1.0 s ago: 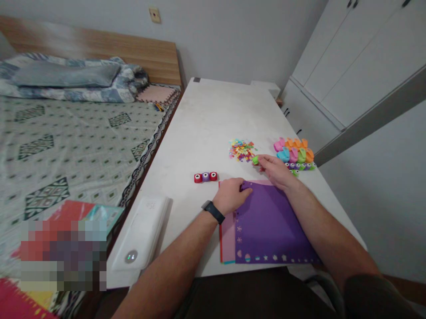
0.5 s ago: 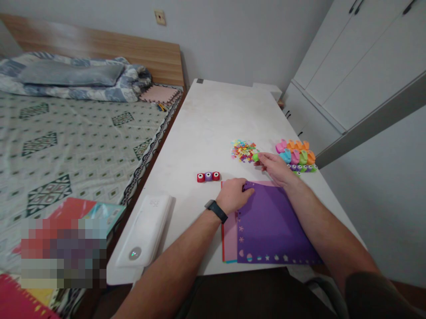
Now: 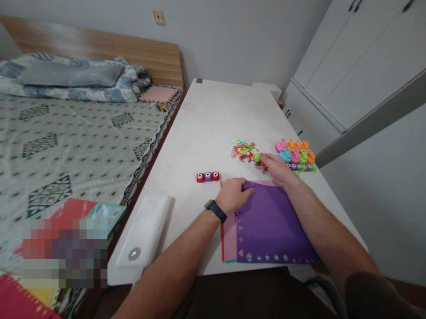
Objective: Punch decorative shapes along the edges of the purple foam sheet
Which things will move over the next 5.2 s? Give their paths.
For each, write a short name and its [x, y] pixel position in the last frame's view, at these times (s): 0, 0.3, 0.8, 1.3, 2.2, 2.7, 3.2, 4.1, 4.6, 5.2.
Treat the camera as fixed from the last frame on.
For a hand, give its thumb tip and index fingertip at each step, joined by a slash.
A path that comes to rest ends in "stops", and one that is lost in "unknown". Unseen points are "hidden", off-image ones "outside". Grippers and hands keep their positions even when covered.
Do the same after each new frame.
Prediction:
green craft punch: [256, 158] [258, 159] [258, 159] [266, 157] [307, 166] [306, 172] [304, 174] stops
right hand: [259, 155]/[256, 158] [260, 155]/[257, 160] [260, 156]/[257, 158] [268, 155]/[264, 156] [307, 168]/[309, 162] [308, 174]/[309, 168] [305, 176]/[305, 171] [303, 175]/[304, 171] [302, 176]/[304, 170] [309, 173]/[313, 168]

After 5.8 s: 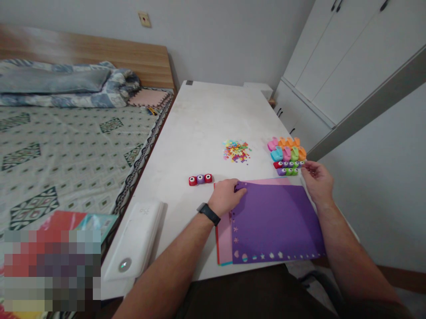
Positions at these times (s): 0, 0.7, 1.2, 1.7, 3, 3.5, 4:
red craft punch: [192, 181] [192, 181] [192, 181] [192, 181] [190, 178] [225, 158] [254, 176]
left hand: [246, 189]/[240, 193] [246, 189]/[240, 194] [246, 189]/[241, 192] [245, 189]/[244, 190] [240, 190]/[244, 182] [246, 189]/[244, 192] [245, 188]/[244, 189]
right hand: [302, 168]/[305, 163] [284, 176]/[282, 171] [263, 186]/[259, 182] [256, 186]/[255, 185] [190, 180]/[190, 178] [225, 160]/[228, 157] [255, 181]/[250, 170]

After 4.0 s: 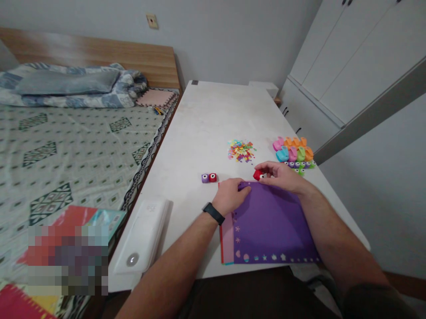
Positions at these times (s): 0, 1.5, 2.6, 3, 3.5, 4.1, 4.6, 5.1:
right hand: [260, 181]/[256, 170] [258, 189]/[251, 177] stops

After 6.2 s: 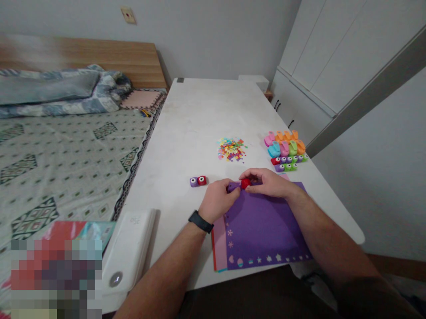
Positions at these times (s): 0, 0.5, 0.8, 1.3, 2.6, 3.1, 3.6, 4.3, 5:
left hand: [239, 188]/[238, 193] [240, 188]/[239, 191] [239, 188]/[239, 192] [239, 188]/[239, 192] [239, 187]/[238, 191] [239, 187]/[238, 191] [240, 188]/[238, 192] [250, 191]/[241, 190] [249, 188]/[242, 185]

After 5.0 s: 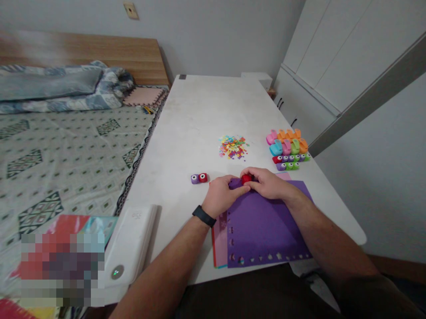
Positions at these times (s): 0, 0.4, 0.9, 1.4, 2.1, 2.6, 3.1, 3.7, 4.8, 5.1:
red craft punch: [247, 179] [246, 179] [249, 170] [251, 167] [251, 167] [252, 166] [256, 161] [261, 157] stops
right hand: [247, 186]/[242, 182] [245, 187]/[241, 180] [248, 175]/[244, 168] [253, 165]/[248, 167] [255, 161]/[249, 166] [253, 164]/[249, 165] [257, 159]/[254, 157] [260, 156]/[258, 152] [260, 159]/[258, 155] [259, 160]/[258, 156]

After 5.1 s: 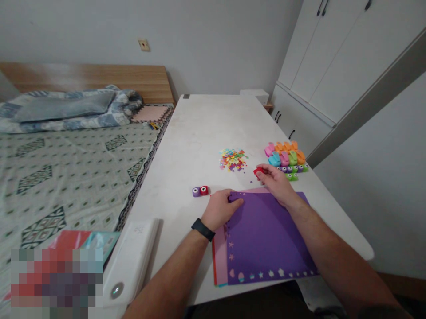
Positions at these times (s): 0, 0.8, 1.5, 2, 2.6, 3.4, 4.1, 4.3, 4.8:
red craft punch: [259, 172] [259, 172] [258, 172] [258, 173] [258, 172] [262, 169] [308, 157] [313, 169] [303, 175]
right hand: [257, 172]/[257, 168] [257, 172]/[256, 168] [255, 173]/[255, 168] [257, 173]/[255, 168] [256, 174]/[256, 168] [258, 174]/[259, 165] [303, 161]/[305, 151] [309, 172]/[308, 164] [300, 179]/[303, 172]

